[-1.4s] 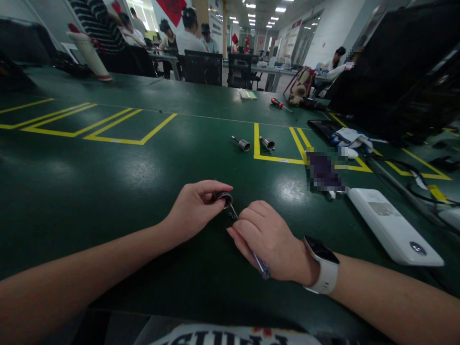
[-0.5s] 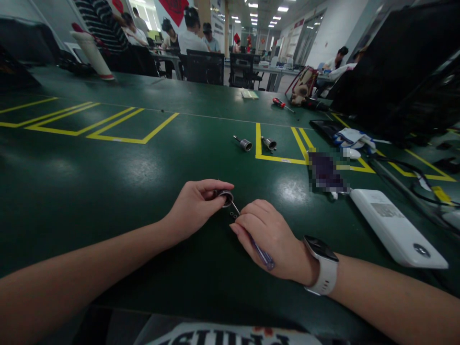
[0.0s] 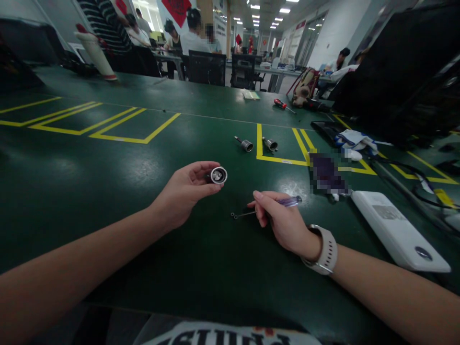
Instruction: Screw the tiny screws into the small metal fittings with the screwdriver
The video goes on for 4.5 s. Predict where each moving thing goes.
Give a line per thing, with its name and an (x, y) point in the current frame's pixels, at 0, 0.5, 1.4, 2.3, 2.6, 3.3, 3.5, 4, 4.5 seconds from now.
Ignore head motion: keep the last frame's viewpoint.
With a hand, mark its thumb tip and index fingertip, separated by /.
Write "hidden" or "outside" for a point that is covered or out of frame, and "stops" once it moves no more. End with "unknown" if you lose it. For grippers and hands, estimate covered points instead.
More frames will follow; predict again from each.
small metal fitting: (218, 175) (212, 165) (226, 185) (229, 196) (229, 196) (223, 179) (224, 181) (224, 185) (229, 193)
purple-handled screwdriver: (273, 206) (269, 214) (282, 218) (265, 227) (261, 233) (271, 211) (271, 212) (277, 220) (267, 222)
tiny screw: (236, 218) (234, 220) (234, 200) hidden hidden hidden hidden hidden hidden
tiny screw: (232, 214) (232, 214) (232, 214) (232, 214) (232, 214) (232, 214) (235, 214) (232, 199) hidden
left hand: (226, 187)/(222, 168) (216, 175)/(217, 159) (229, 186)/(233, 176) (234, 196)/(240, 186) (233, 195)/(240, 184) (227, 188)/(224, 167) (228, 189)/(225, 173) (228, 188)/(229, 175) (234, 196)/(237, 183)
right hand: (256, 194)/(259, 219) (242, 203)/(254, 231) (259, 209)/(260, 225) (250, 223)/(241, 226) (249, 227)/(238, 228) (253, 208)/(253, 223) (256, 210)/(258, 225) (258, 214)/(256, 231) (249, 215)/(242, 223)

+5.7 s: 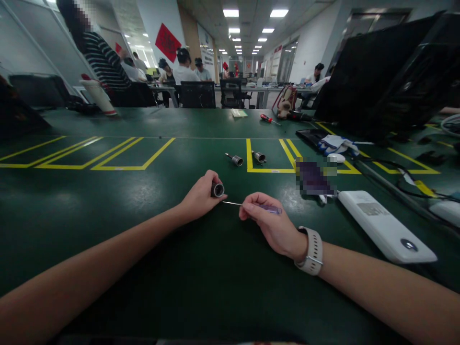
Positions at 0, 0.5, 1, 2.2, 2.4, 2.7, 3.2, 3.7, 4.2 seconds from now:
purple-handled screwdriver: (256, 206) (251, 212) (244, 207) (246, 209) (242, 205) stops
left hand: (225, 197)/(220, 186) (231, 200)/(223, 200) stops
right hand: (245, 207)/(245, 207) (242, 212)/(231, 210) stops

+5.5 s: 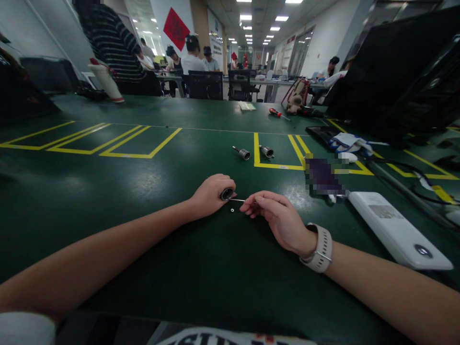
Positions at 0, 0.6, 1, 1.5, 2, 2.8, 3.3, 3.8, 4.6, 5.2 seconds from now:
right hand: (256, 198)/(246, 205) (247, 209)/(236, 206) (248, 206)/(236, 205) (251, 201)/(241, 201) (254, 198)/(243, 199) (253, 199)/(242, 199) (259, 195)/(249, 201) (257, 198)/(250, 208) (249, 204)/(238, 202) (249, 205)/(238, 207)

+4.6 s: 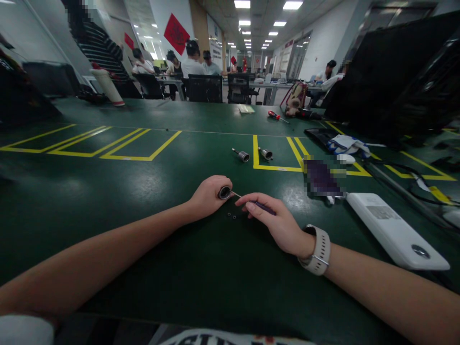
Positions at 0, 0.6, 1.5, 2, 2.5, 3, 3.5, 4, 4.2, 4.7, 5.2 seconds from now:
small metal fitting: (224, 193) (226, 196) (225, 193) (225, 194) (224, 194) (225, 194) (222, 190) (228, 208) (222, 200) (174, 161) (169, 161)
purple-handled screwdriver: (256, 203) (257, 205) (256, 202) (257, 203) (255, 200) (257, 204) (261, 206) (270, 202) (276, 192) (274, 194) (273, 195)
left hand: (233, 194)/(228, 196) (234, 196)/(228, 199) (235, 194)/(227, 196) (234, 194)/(227, 197) (235, 196)/(229, 198) (234, 196)/(228, 197) (232, 203)/(232, 194) (241, 214)/(236, 213) (233, 203)/(228, 204) (184, 163)/(180, 164) (171, 155)/(171, 156)
right hand: (248, 206)/(237, 204) (248, 206)/(237, 209) (250, 201)/(239, 203) (249, 202)/(240, 204) (255, 196)/(246, 201) (260, 198)/(255, 209) (255, 200)/(252, 214) (267, 191)/(268, 206) (278, 180)/(280, 193) (270, 182)/(271, 197) (268, 184)/(268, 198)

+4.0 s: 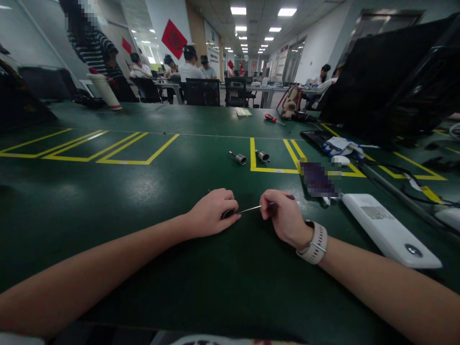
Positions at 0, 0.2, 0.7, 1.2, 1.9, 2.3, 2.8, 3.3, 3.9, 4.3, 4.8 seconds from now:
small metal fitting: (226, 212) (220, 204) (172, 165) (166, 165) (158, 166) stops
small metal fitting: (240, 159) (240, 159) (240, 159) (240, 159) (244, 157) (241, 188) (229, 200) (224, 198) (225, 201) (227, 202) (226, 198)
purple-handled screwdriver: (267, 204) (273, 194) (271, 196) (270, 197) (269, 195) (269, 204) (257, 201) stops
left hand: (239, 217)/(234, 216) (231, 206)/(226, 207) (182, 166)/(178, 168) (169, 159)/(169, 160) (244, 163)/(243, 155) (234, 193)/(237, 183) (237, 203)/(230, 203) (235, 201)/(226, 202) (235, 201)/(228, 204) (235, 202)/(230, 204) (233, 200)/(228, 201)
right hand: (264, 193)/(265, 209) (274, 183)/(277, 195) (267, 185)/(268, 199) (264, 186)/(265, 201) (262, 186)/(264, 201) (260, 193)/(267, 211) (259, 196)/(250, 207) (251, 204)/(240, 208) (252, 201)/(241, 204) stops

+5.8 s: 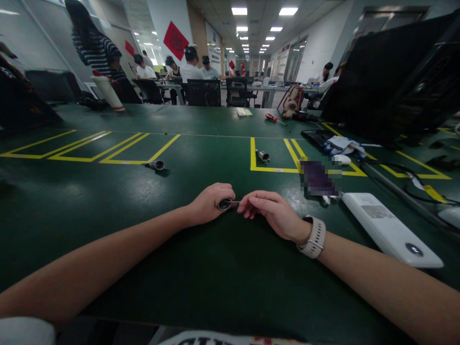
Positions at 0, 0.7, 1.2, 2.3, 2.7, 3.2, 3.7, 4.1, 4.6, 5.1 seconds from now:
left hand: (236, 203)/(229, 208) (232, 200)/(229, 201) (234, 200)/(228, 200) (234, 201)/(230, 200) (233, 199)/(229, 200) (232, 200)/(229, 202) (228, 200)/(229, 205) (231, 199)/(229, 202) (228, 201)/(228, 205) (227, 199)/(228, 202)
right hand: (250, 200)/(241, 206) (252, 200)/(244, 208) (255, 198)/(250, 209) (255, 198)/(253, 212) (249, 202)/(242, 208) (250, 200)/(243, 206) (248, 211)/(240, 216) (252, 199)/(243, 206) (252, 200)/(244, 207) (248, 204)/(240, 210)

